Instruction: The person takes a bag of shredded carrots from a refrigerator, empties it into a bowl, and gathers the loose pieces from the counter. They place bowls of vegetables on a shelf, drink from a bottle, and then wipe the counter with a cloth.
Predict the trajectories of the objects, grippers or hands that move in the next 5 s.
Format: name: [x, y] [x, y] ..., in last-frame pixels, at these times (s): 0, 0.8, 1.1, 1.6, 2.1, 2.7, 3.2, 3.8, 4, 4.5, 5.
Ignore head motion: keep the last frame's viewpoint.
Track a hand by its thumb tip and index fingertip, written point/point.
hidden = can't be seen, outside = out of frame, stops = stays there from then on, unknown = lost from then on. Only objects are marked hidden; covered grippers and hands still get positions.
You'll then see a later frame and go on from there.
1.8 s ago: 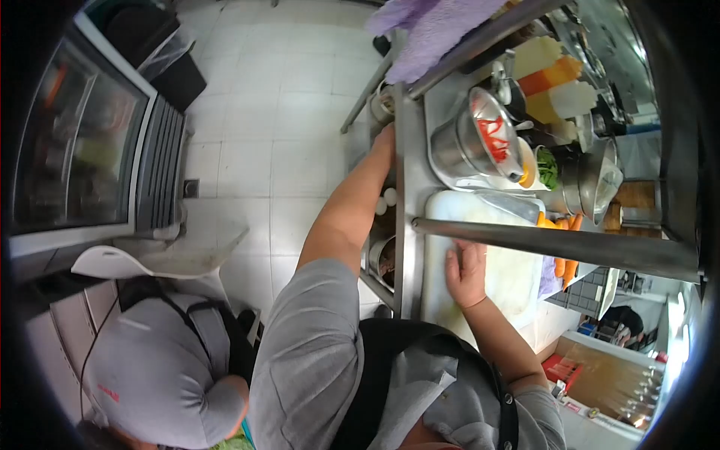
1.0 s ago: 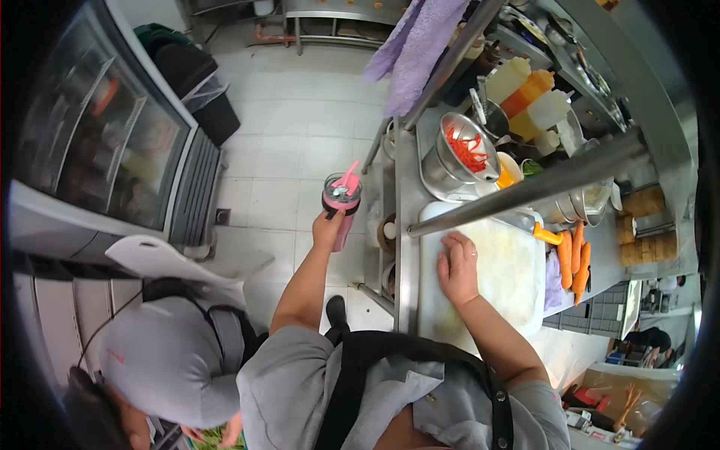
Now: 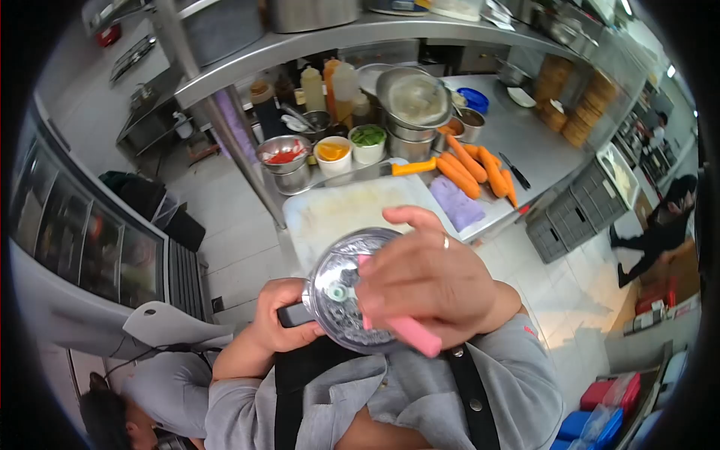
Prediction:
pink tumbler with clear lid and straw: [358, 289] [430, 331] [449, 338] [462, 341] [473, 343] [507, 356] [507, 359] [504, 361] [503, 361] [509, 366] [511, 367]
left hand: [327, 328]/[323, 305] [374, 366]/[364, 339] [387, 373]/[378, 349] [399, 374]/[405, 350] [399, 371]/[416, 349] [428, 371]/[450, 353] [439, 372]/[459, 354] [437, 366]/[456, 351] [433, 365]/[453, 351] [438, 371]/[460, 353] [443, 369]/[461, 353]
right hand: [377, 324]/[357, 305] [439, 402]/[455, 411] [495, 424]/[489, 410] [493, 408]/[505, 423] [499, 407]/[508, 430] [525, 417]/[527, 439] [519, 417]/[509, 437] [522, 409]/[522, 431] [521, 407]/[521, 432] [523, 427]/[528, 436] [515, 430]/[525, 438]

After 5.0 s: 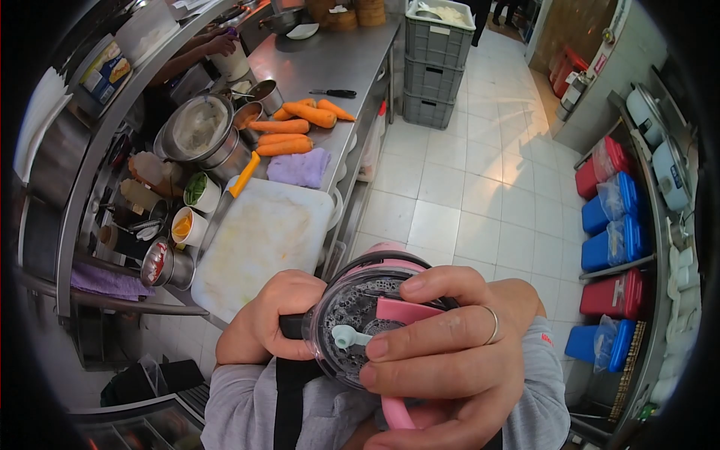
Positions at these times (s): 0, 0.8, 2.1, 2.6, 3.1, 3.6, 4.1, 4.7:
pink tumbler with clear lid and straw: [369, 313] [359, 302] [170, 376] [190, 326] [200, 302] hidden hidden hidden
left hand: [328, 350]/[337, 321] [323, 343]/[336, 313] [188, 390]/[194, 391] [200, 329]/[207, 332] [206, 294]/[206, 297] [192, 281]/[198, 275] [203, 284]/[204, 283] [214, 344]/[223, 347]
right hand: [382, 413]/[390, 427] [380, 377]/[377, 402] [214, 319]/[198, 303] [238, 319]/[222, 309] [237, 317]/[223, 308] [237, 317]/[222, 308] [237, 318]/[221, 307] [259, 312]/[254, 314]

